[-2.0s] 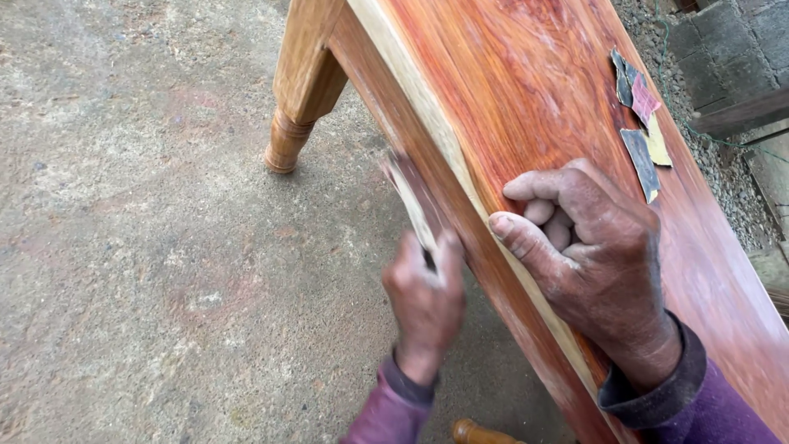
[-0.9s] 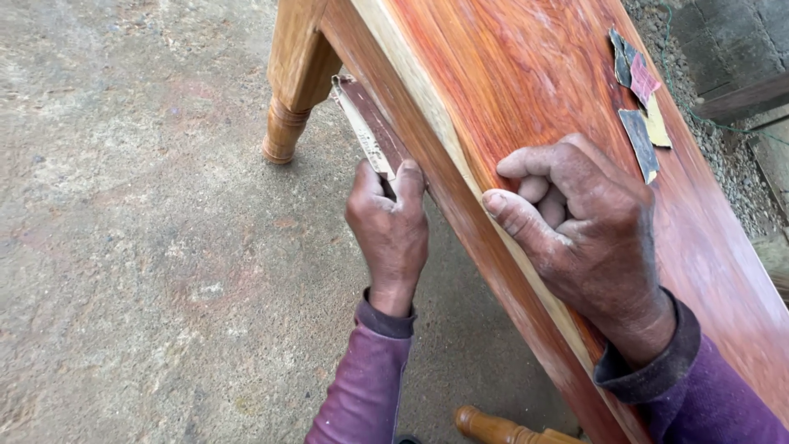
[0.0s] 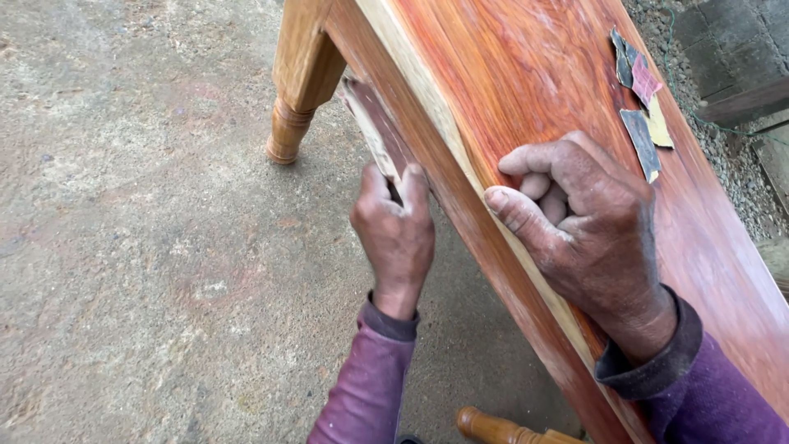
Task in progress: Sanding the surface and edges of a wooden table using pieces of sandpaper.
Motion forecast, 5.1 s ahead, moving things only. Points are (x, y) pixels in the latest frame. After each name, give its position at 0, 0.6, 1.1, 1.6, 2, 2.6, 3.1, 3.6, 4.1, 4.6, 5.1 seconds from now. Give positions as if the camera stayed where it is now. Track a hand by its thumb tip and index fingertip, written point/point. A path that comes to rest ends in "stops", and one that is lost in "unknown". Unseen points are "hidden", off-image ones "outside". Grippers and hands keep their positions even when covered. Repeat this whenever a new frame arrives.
folded maroon sandpaper: (376, 131) (427, 191) (424, 189) (413, 175) (444, 208) (421, 185) (507, 204) (408, 216) (471, 219) (435, 175) (415, 186)
left hand: (405, 166)/(408, 182) (452, 218)/(454, 231) (458, 221)/(451, 229) (449, 210)/(448, 227) (483, 241)/(473, 239) (457, 211)/(456, 224) (544, 202)/(517, 217) (452, 273)/(436, 263) (505, 249)/(489, 241) (469, 196)/(457, 186) (453, 215)/(446, 219)
right hand: (493, 195)/(512, 169) (496, 191)/(514, 168) (496, 191)/(514, 168) (491, 194)/(512, 170) (504, 187)/(525, 166) (549, 271)/(589, 214) (558, 246)/(607, 200) (550, 229)/(586, 177) (554, 222)/(592, 164) (559, 249)/(594, 179) (566, 257)/(602, 183)

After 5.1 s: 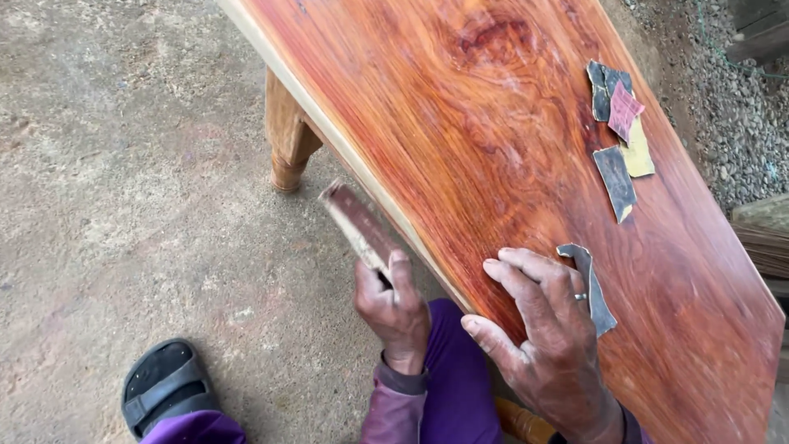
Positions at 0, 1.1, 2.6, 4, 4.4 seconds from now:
folded maroon sandpaper: (359, 229) (402, 257) (357, 212) (448, 288) (437, 286)
left hand: (393, 257)/(391, 256) (431, 283)/(425, 277) (391, 240)/(395, 252) (461, 318)/(450, 314) (466, 324)/(458, 317)
right hand: (466, 324)/(493, 265) (508, 307)/(503, 278) (478, 339)/(502, 293) (480, 272)/(519, 191) (576, 337)/(587, 304)

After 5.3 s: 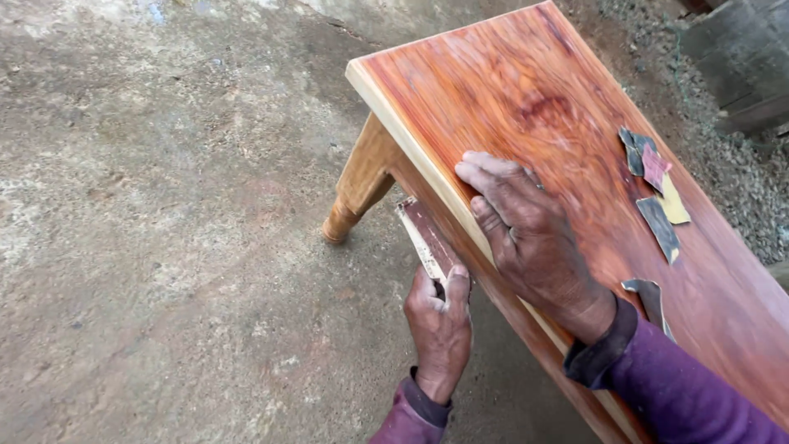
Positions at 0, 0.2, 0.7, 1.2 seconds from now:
folded maroon sandpaper: (427, 239) (453, 263) (401, 208) (416, 232)
left hand: (457, 269)/(457, 261) (481, 290)/(481, 302) (424, 230)/(426, 234) (443, 259)/(448, 272)
right hand: (477, 203)/(466, 171) (494, 234)/(478, 206) (496, 255)/(479, 226) (491, 250)/(475, 223)

